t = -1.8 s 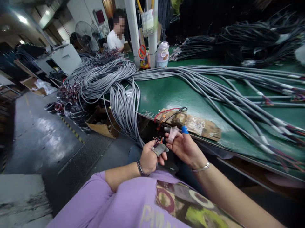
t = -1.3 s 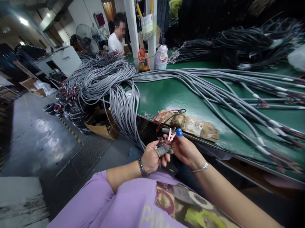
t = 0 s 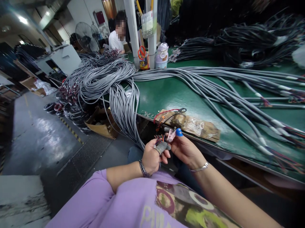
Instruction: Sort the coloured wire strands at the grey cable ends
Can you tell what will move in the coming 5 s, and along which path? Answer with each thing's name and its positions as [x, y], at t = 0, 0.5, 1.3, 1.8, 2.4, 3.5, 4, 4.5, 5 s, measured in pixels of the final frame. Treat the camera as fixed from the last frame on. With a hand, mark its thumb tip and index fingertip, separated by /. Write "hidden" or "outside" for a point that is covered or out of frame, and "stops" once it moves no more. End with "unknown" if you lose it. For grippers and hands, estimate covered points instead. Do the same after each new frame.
grey cable with coloured wire strands: [160, 143] [160, 145] [158, 152] [158, 147] [160, 148] [157, 143] [155, 147] [156, 146] [162, 159]
left hand: [167, 141]/[166, 146] [167, 143]/[166, 148] [167, 156]/[169, 153] [167, 149]/[169, 148] [168, 151]/[169, 148] [163, 143]/[166, 144] [162, 149]/[163, 148] [160, 142]/[163, 140] [168, 163]/[169, 147]
right hand: [176, 129]/[168, 133] [181, 132]/[169, 137] [169, 149]/[170, 152] [176, 126]/[168, 132] [182, 128]/[170, 134] [174, 128]/[167, 132] [182, 132]/[179, 142] [191, 143]/[190, 144] [163, 158]/[166, 158]

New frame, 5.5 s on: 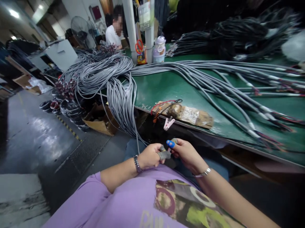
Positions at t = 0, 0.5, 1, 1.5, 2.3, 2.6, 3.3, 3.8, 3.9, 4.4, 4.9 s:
grey cable with coloured wire strands: [165, 151] [159, 146] [157, 144] [155, 142] [156, 143] [154, 142] stops
left hand: [174, 155]/[166, 156] [165, 144]/[160, 147] [164, 142]/[159, 147] [161, 141]/[158, 146] [161, 141]/[159, 147] [160, 139]/[157, 145] [160, 138]/[155, 145] [159, 140]/[155, 146] [160, 141]/[156, 146] [158, 141]/[156, 145] [157, 139]/[155, 143]
right hand: [166, 142]/[172, 148] [163, 142]/[165, 143] [162, 139]/[166, 143] [162, 138]/[162, 140] [160, 139]/[162, 142] [160, 138]/[161, 141] [163, 140]/[164, 142] [168, 134]/[168, 141] [164, 138]/[164, 143] [160, 139]/[162, 143] [159, 140]/[164, 145]

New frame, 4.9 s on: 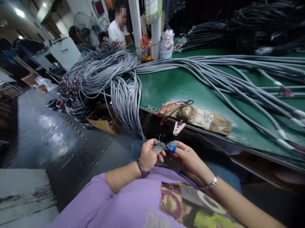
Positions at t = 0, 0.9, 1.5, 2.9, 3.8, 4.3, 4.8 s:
grey cable with coloured wire strands: [160, 146] [166, 147] [168, 144] [168, 147] [169, 144] [165, 140] [166, 140]
left hand: [164, 144]/[162, 148] [173, 144]/[168, 147] [175, 142]/[172, 143] [175, 142]/[169, 149] [176, 140]/[170, 146] [170, 134]/[166, 141] [172, 135]/[168, 142]
right hand: [167, 146]/[172, 150] [186, 122]/[174, 129] [184, 120]/[175, 126] [185, 120]/[175, 126] [186, 120]/[175, 126] [189, 120]/[176, 129] [183, 120]/[175, 125]

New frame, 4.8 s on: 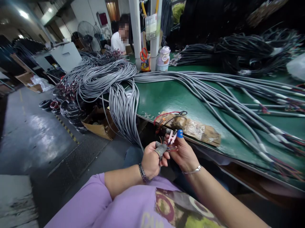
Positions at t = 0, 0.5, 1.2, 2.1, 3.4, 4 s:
grey cable with coloured wire strands: [162, 149] [160, 151] [160, 157] [158, 153] [164, 151] [164, 151]
left hand: [167, 144]/[163, 150] [165, 147]/[162, 153] [170, 156]/[165, 160] [164, 149]/[160, 154] [172, 149]/[167, 153] [172, 148]/[166, 154]
right hand: [178, 130]/[170, 134] [189, 140]/[170, 141] [166, 151]/[166, 152] [165, 149]/[167, 154] [180, 130]/[169, 135] [180, 132]/[169, 136]

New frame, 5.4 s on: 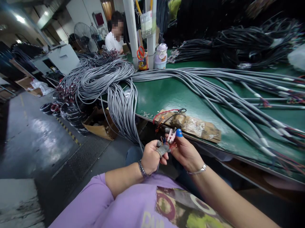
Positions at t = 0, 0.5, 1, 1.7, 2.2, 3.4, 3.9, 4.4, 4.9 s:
grey cable with coloured wire strands: [163, 148] [159, 147] [161, 148] [162, 154] [158, 151] [159, 153] [159, 152] [157, 150] [161, 147]
left hand: [170, 145]/[164, 150] [165, 144]/[161, 150] [168, 144]/[163, 150] [173, 156]/[167, 160] [163, 147]/[162, 151] [166, 151]/[162, 156] [166, 150]/[162, 154] [163, 147]/[160, 152] [169, 145]/[164, 149]
right hand: [177, 129]/[169, 134] [176, 129]/[169, 134] [177, 130]/[169, 134] [167, 151]/[167, 152] [174, 158]/[168, 156] [165, 149]/[169, 154] [166, 149]/[171, 154] [178, 144]/[175, 150] [179, 130]/[172, 141]

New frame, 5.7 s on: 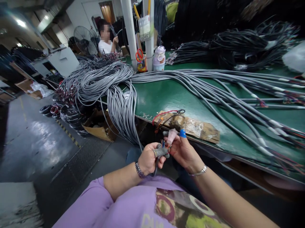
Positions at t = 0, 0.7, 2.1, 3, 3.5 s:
grey cable with coloured wire strands: [161, 150] [160, 148] [161, 148] [161, 154] [160, 157]
left hand: [168, 149]/[164, 153] [167, 147]/[165, 148] [167, 146]/[164, 151] [168, 152]/[164, 156] [169, 158]/[164, 161]
right hand: [182, 130]/[168, 136] [176, 129]/[169, 135] [177, 130]/[168, 134] [175, 145]/[171, 146] [164, 151]/[166, 154]

